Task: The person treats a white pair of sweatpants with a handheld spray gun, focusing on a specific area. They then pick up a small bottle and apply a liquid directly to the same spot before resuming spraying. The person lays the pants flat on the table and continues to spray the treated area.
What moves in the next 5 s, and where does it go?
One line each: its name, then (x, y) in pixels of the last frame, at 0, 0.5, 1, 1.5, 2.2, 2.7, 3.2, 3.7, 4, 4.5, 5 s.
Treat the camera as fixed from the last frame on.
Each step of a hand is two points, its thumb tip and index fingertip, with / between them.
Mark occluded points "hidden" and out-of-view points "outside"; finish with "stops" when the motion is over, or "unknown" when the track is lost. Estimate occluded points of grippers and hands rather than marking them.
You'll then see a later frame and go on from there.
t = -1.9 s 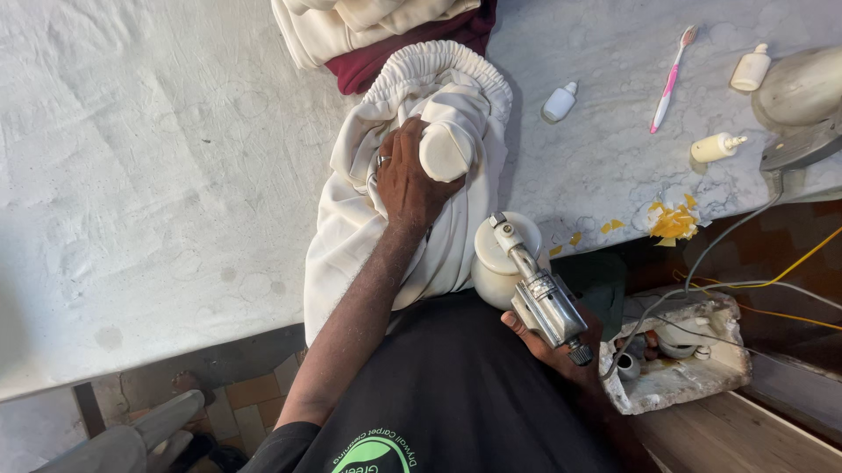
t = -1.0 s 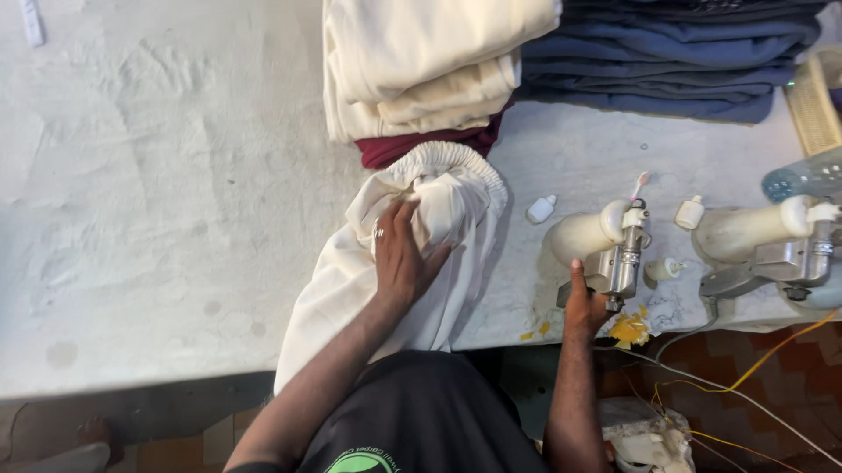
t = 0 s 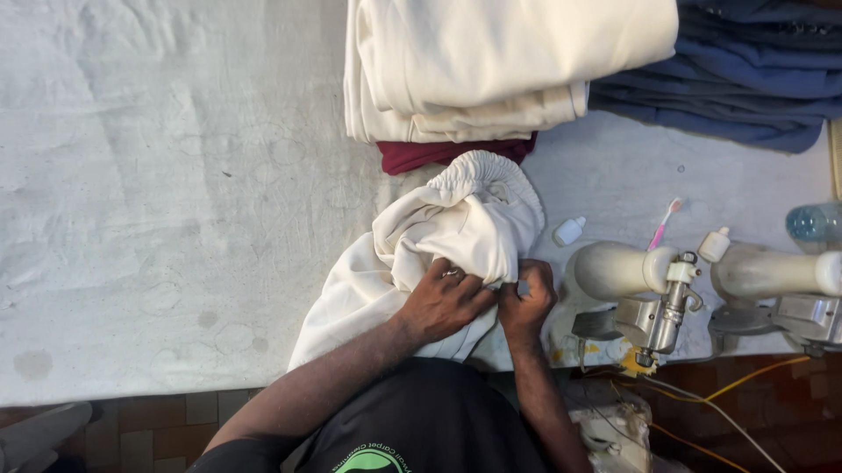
white sweatpants: (421, 260) (423, 261) (415, 268) (407, 278) (410, 290) stops
metal spray gun with white tank: (638, 296) (638, 296) (638, 296) (635, 319) (564, 421) (560, 424) (558, 423) (552, 417) (553, 419) (553, 413) (552, 409)
left hand: (481, 303)/(482, 293) (474, 312)/(473, 289) (492, 255)/(473, 188) (487, 245)/(451, 187) (488, 268)/(471, 214) (491, 269)/(469, 218) (495, 266)/(468, 217) (496, 265)/(465, 215) (498, 266)/(464, 215) (499, 263)/(457, 212) (496, 262)/(456, 212)
right hand: (513, 272)/(516, 273) (484, 253)/(501, 237) (573, 339)/(599, 333) (610, 323)/(625, 320) (534, 448)/(550, 436) (531, 448)/(545, 432) (526, 452)/(536, 436) (525, 444)/(538, 435) (521, 449)/(534, 436) (522, 443)/(535, 427) (520, 442)/(534, 424)

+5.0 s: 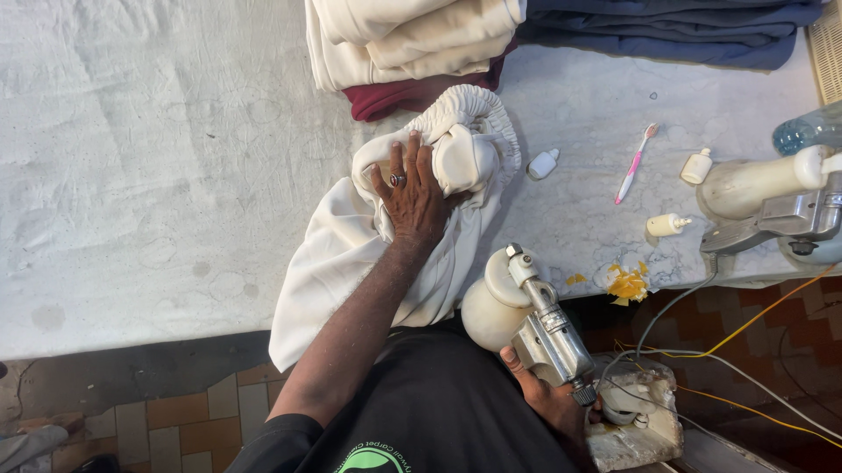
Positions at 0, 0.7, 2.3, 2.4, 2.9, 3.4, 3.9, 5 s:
white sweatpants: (384, 227) (382, 230) (420, 222) (428, 209) (423, 184) (254, 271) (260, 273) (343, 399)
metal spray gun with white tank: (528, 319) (519, 316) (579, 231) stops
left hand: (471, 198)/(424, 148) (466, 195)/(419, 143) (429, 175)/(420, 138) (428, 177)/(418, 136) (410, 162)/(411, 125) (63, 267)/(57, 235) (27, 266)/(11, 254) (215, 432)/(228, 424)
right hand: (507, 366)/(521, 350) (494, 364)/(512, 343) (518, 155)/(500, 145) (505, 162)/(488, 154) (420, 152)/(427, 117) (434, 167)/(471, 114) (444, 223)/(472, 203) (408, 420)/(396, 420)

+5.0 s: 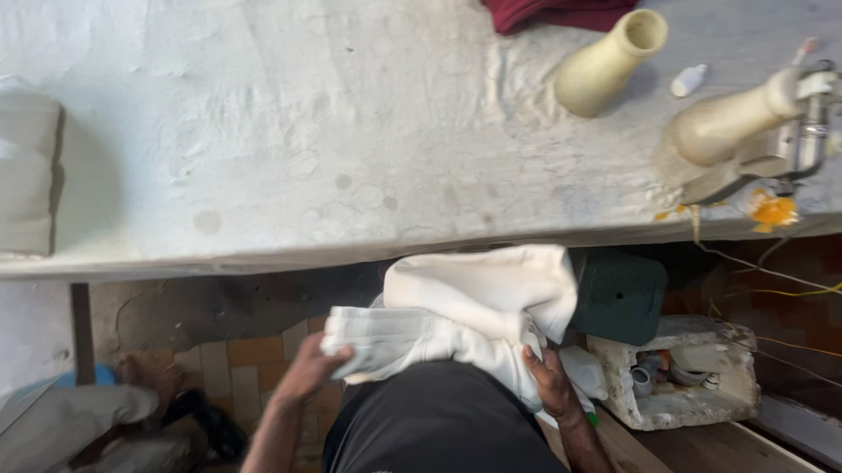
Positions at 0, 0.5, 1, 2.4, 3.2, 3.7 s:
white sweatpants: (460, 322) (349, 291) (289, 65) (334, 156) (404, 231) (412, 224)
right hand: (526, 343)/(508, 345) outside outside (522, 345)/(518, 334) (488, 365)/(476, 347) (525, 359)/(533, 322)

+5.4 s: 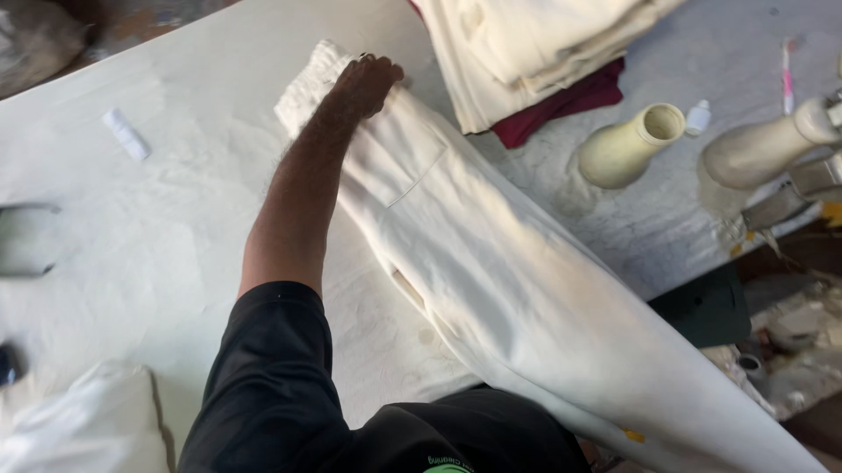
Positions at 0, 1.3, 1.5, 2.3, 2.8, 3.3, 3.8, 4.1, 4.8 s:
white sweatpants: (507, 276) (354, 309) (350, 314) (351, 316) (326, 323) (363, 305) (452, 280) (416, 291) (369, 310)
small yellow tape piece: (633, 435) (633, 435) (633, 435) (518, 269) (535, 291) (719, 320) (805, 214) hidden hidden
left hand: (384, 88)/(411, 69) (218, 342)/(195, 318) (429, 372)/(424, 335) (466, 354)/(452, 316) (521, 325)/(513, 244) (571, 357)/(567, 312) (561, 325)/(555, 317) (558, 320)/(555, 313) (571, 233)/(583, 222)
right hand: (791, 445)/(790, 439) (588, 231)/(618, 198) (601, 261)/(618, 245) (520, 270)/(527, 260) (534, 307)/(542, 304) (745, 323)/(760, 316) (822, 213)/outside (827, 218)/outside (599, 276)/(612, 255)

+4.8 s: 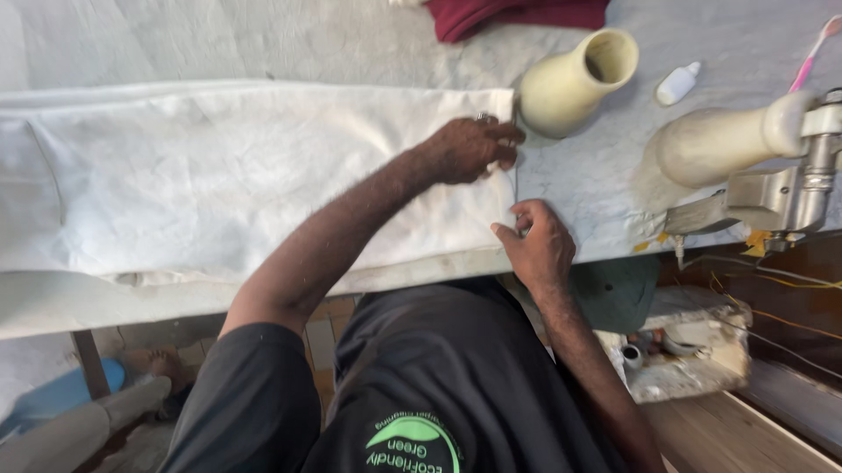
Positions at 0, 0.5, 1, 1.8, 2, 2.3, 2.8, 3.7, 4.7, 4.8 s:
white sweatpants: (224, 184) (189, 184) (171, 184) (155, 175) (162, 168) (206, 186) (218, 177) (205, 176) stops
left hand: (489, 173)/(504, 165) (437, 106)/(434, 103) (391, 128)/(401, 108) (359, 43)/(379, 44) (368, 41)/(386, 45) (473, 161)/(491, 133) (396, 85)/(422, 79) (331, 80)/(356, 74) (349, 89)/(387, 92) (353, 98)/(394, 100)
right hand: (496, 229)/(518, 212) (474, 182)/(473, 164) (499, 109)/(473, 92) (410, 121)/(399, 98) (428, 161)/(418, 117) (578, 183)/(562, 156) (526, 122)/(520, 101) (397, 118)/(399, 100) (463, 112)/(428, 107) (461, 122)/(426, 114)

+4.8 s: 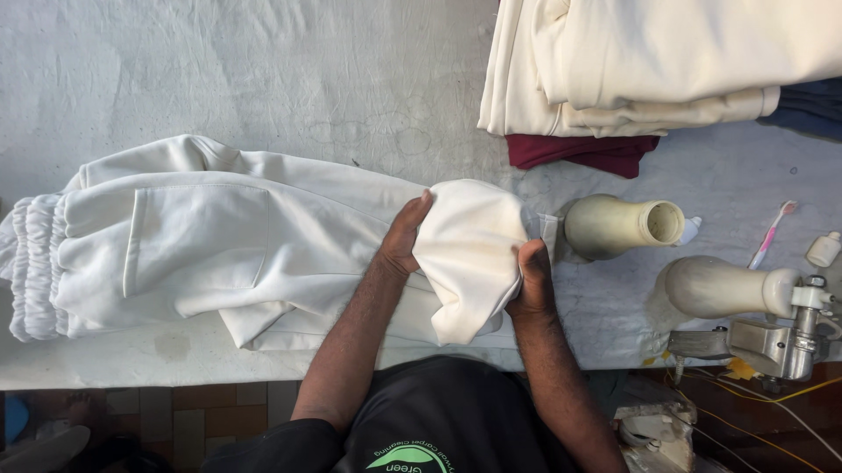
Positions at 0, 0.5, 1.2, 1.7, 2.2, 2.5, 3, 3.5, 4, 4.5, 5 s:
white sweatpants: (270, 250) (267, 246) (269, 246) (313, 257) (358, 249) (378, 259) (407, 274) (424, 267) (408, 266) (404, 270) (397, 271)
metal spray gun with white tank: (753, 313) (753, 313) (753, 313) (753, 313) (753, 313) (753, 313) (753, 313) (723, 308) (732, 426) (694, 430) (686, 428)
left hand: (428, 198)/(459, 203) (441, 190)/(452, 195) (442, 201)/(466, 210) (543, 249)/(541, 238) (604, 182)/(599, 182) (582, 206)/(563, 190) (639, 249)/(633, 199) (635, 250)/(606, 203) (629, 267)/(622, 220) (633, 279)/(630, 236) (627, 280)/(626, 235)
right hand: (537, 245)/(490, 222) (503, 257)/(495, 237) (532, 242)/(508, 229) (603, 291)/(588, 276) (680, 203)/(660, 199) (637, 189)/(616, 188) (639, 218)/(641, 204) (665, 318)/(673, 310) (670, 439)/(689, 411) (630, 445)/(653, 426) (622, 447)/(641, 435)

